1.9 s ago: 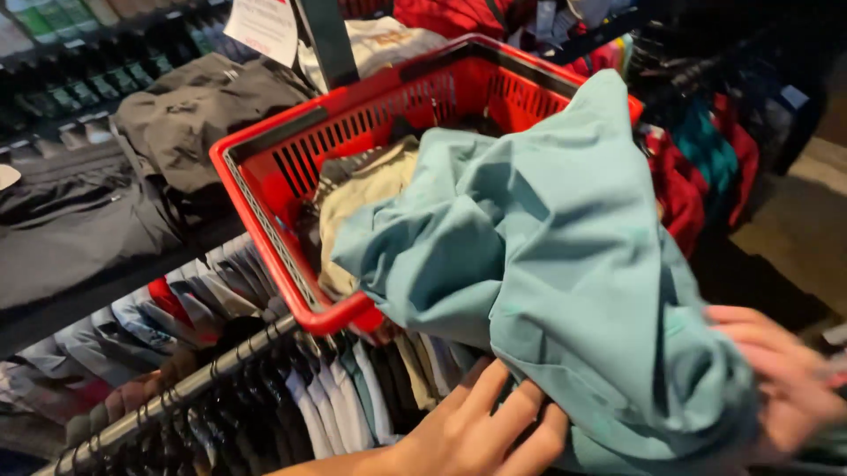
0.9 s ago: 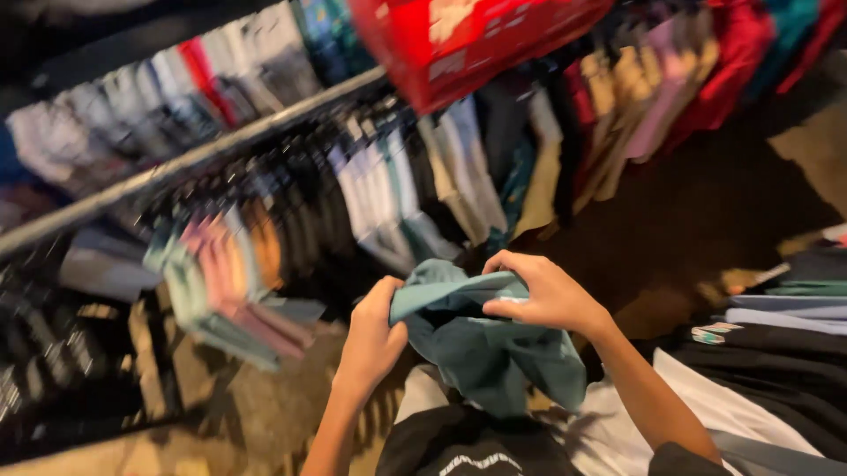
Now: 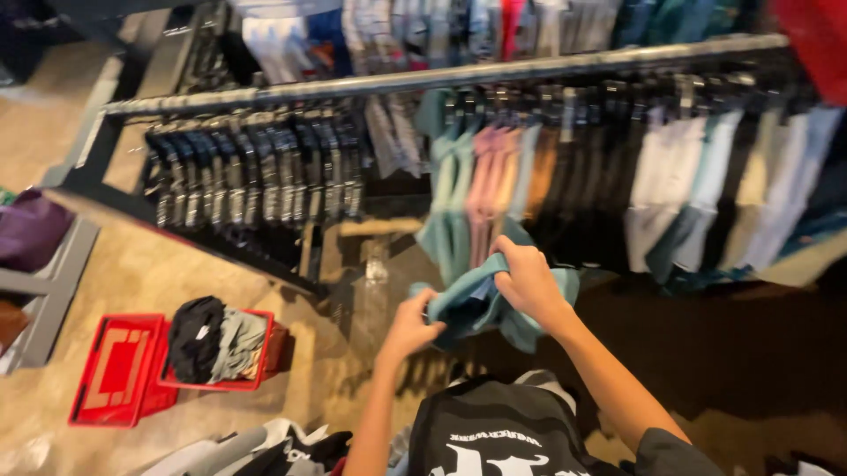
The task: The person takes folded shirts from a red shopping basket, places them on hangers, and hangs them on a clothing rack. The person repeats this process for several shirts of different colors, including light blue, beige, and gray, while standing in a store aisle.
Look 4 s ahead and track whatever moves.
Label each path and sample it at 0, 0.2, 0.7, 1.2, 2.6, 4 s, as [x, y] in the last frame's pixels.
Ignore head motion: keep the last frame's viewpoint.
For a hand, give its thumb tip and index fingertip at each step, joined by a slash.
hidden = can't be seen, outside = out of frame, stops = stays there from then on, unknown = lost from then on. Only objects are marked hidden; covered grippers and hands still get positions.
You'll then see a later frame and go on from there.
light blue polo shirt: [490, 301] [456, 300] [405, 268] [376, 231] [414, 238] [459, 255]
black hanger: [355, 165] [355, 165] [355, 165] [370, 119] [482, 277] [437, 215]
left hand: [437, 321]/[437, 299] [408, 300]/[409, 290] [394, 243]/[385, 233] [371, 211]/[366, 216] [434, 246]/[403, 203] [432, 235]/[432, 212]
right hand: [506, 270]/[497, 254] [477, 257]/[471, 243] [430, 231]/[432, 222] [379, 148]/[386, 146] [491, 254]/[476, 255] [510, 214]/[506, 194]

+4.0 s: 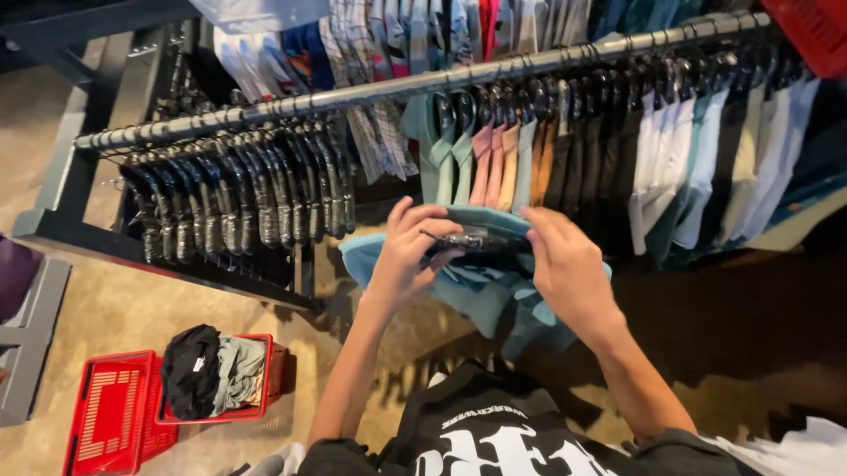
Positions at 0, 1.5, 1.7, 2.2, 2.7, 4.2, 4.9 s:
light blue polo shirt: [490, 278] [465, 254] [479, 251] [480, 271] [457, 248] [406, 196] [405, 198]
black hanger: [466, 241] [494, 208] [492, 207] [481, 227] [440, 193] [418, 135] [404, 126]
left hand: [455, 257]/[455, 235] [383, 236]/[374, 227] [405, 224]/[369, 185] [471, 230]/[468, 209] [433, 205]/[433, 187] [373, 182]/[378, 172] [376, 158]/[375, 149]
right hand: [541, 231]/[533, 210] [537, 235]/[534, 218] [538, 237]/[536, 220] [522, 248]/[520, 236] [502, 227]/[508, 226] [401, 158]/[408, 156] [398, 154]/[405, 154]

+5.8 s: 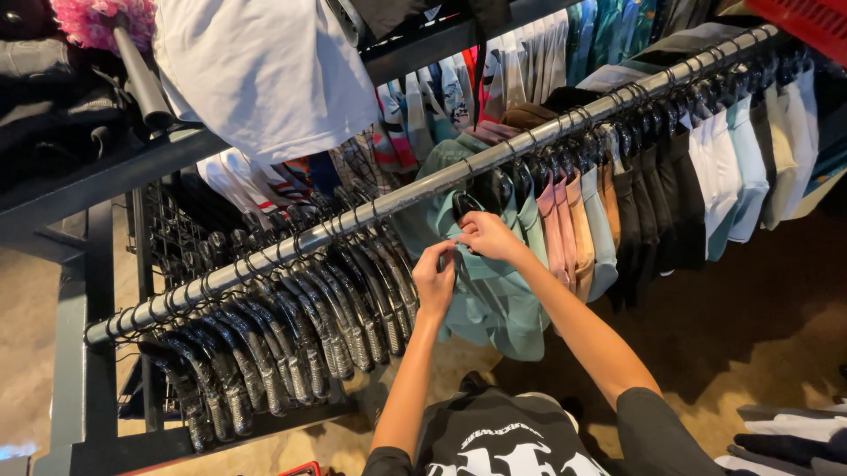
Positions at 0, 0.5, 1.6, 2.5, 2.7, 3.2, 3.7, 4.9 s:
light blue polo shirt: [490, 284] [488, 290] [479, 282] [481, 278] [483, 275] [486, 276] [506, 273] [506, 273]
black hanger: [466, 205] [466, 205] [469, 215] [472, 198] [473, 198] [490, 196] hidden hidden
left hand: [452, 252]/[449, 243] [451, 247]/[446, 238] [473, 226]/[450, 210] [481, 223]/[460, 191] [480, 221]/[461, 191] [499, 213]/[481, 187] [591, 269]/[558, 237] outside
right hand: [459, 237]/[459, 229] [459, 255]/[457, 229] [521, 203]/[519, 207] [485, 202]/[487, 199] [487, 199]/[486, 189] [530, 242]/[530, 226] [650, 344]/[646, 334] outside

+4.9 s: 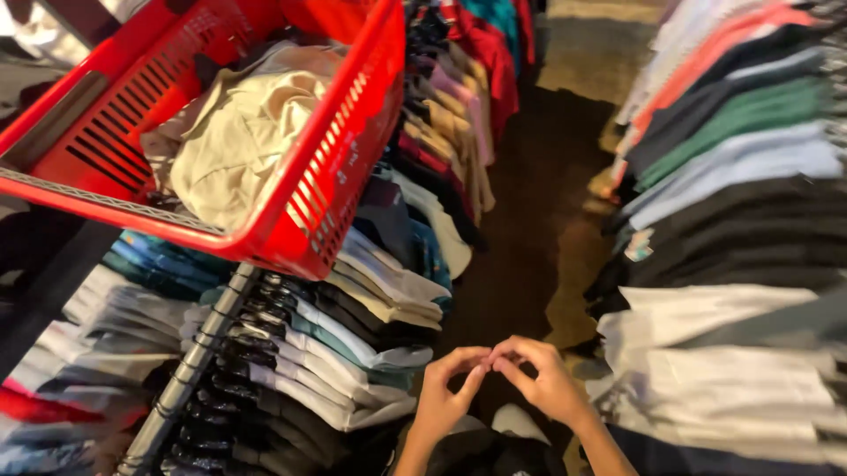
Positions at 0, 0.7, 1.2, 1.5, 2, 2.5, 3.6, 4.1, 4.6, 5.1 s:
beige polo shirt: [251, 139] [251, 139] [251, 139] [251, 139] [297, 139] outside [418, 360] outside outside outside
right hand: [497, 361]/[493, 359] [449, 211]/[439, 210] outside [310, 48]/outside [311, 94]/[280, 88] outside [483, 388]/[453, 401] outside outside outside

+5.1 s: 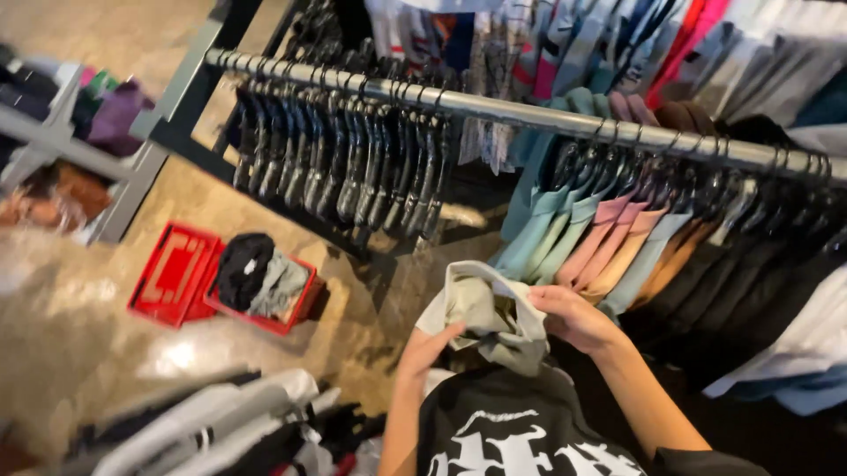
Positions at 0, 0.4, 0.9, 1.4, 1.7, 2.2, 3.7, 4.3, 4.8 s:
beige polo shirt: [487, 317] [419, 332] [402, 316] [397, 295] [388, 300] [389, 313] [453, 439] [449, 409] [488, 450]
black hanger: [441, 175] [441, 175] [441, 175] [441, 175] [448, 162] [498, 225] [574, 406] [504, 348] [486, 393]
left hand: [460, 326]/[458, 299] [417, 311]/[425, 290] [413, 291]/[415, 282] [390, 273]/[392, 256] [403, 275]/[395, 247] [418, 264]/[398, 239] [453, 377]/[423, 343] [417, 348]/[388, 325] [474, 411]/[476, 381]
right hand: [533, 299]/[514, 303] [439, 334]/[430, 307] [476, 303]/[471, 273] [451, 230]/[456, 214] [444, 170]/[447, 172] [544, 293]/[529, 309] [566, 357]/[571, 348] [548, 372]/[549, 354] [557, 390]/[552, 369]

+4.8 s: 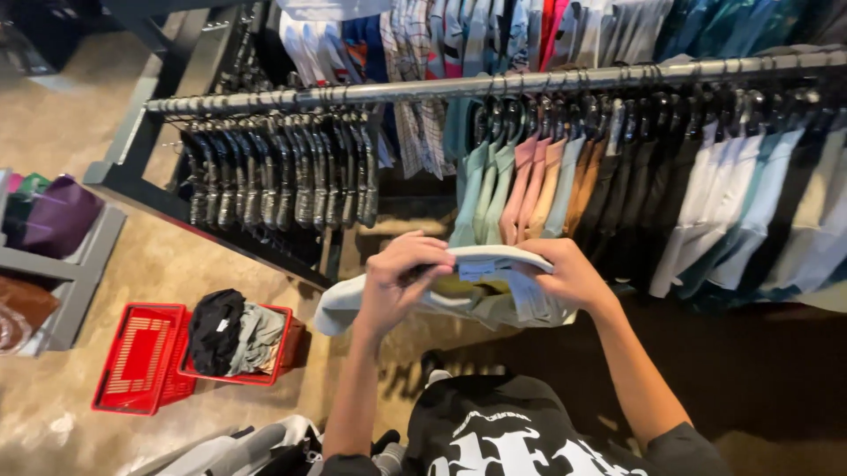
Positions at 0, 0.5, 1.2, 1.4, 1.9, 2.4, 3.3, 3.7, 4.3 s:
beige polo shirt: [463, 288] [502, 303] [480, 320] [486, 318] [478, 288] [446, 198] [439, 201] [426, 200] [425, 196]
black hanger: [457, 268] [486, 281] [508, 297] [504, 292] [502, 260] [448, 126] [465, 132] [445, 128] [445, 128]
left hand: [449, 278]/[443, 253] [469, 267]/[465, 287] [530, 287]/[527, 286] [521, 266]/[517, 276] [532, 209]/[528, 227] [430, 187]/[431, 162] [404, 181]/[413, 168] [397, 158]/[401, 146] [399, 146]/[401, 136]
right hand: [520, 273]/[512, 258] [561, 272]/[540, 255] [499, 277]/[500, 265] [508, 281]/[500, 270] [505, 284]/[506, 280] [464, 157]/[465, 172] [447, 160]/[454, 152] [433, 154]/[440, 151] [424, 153]/[436, 155]

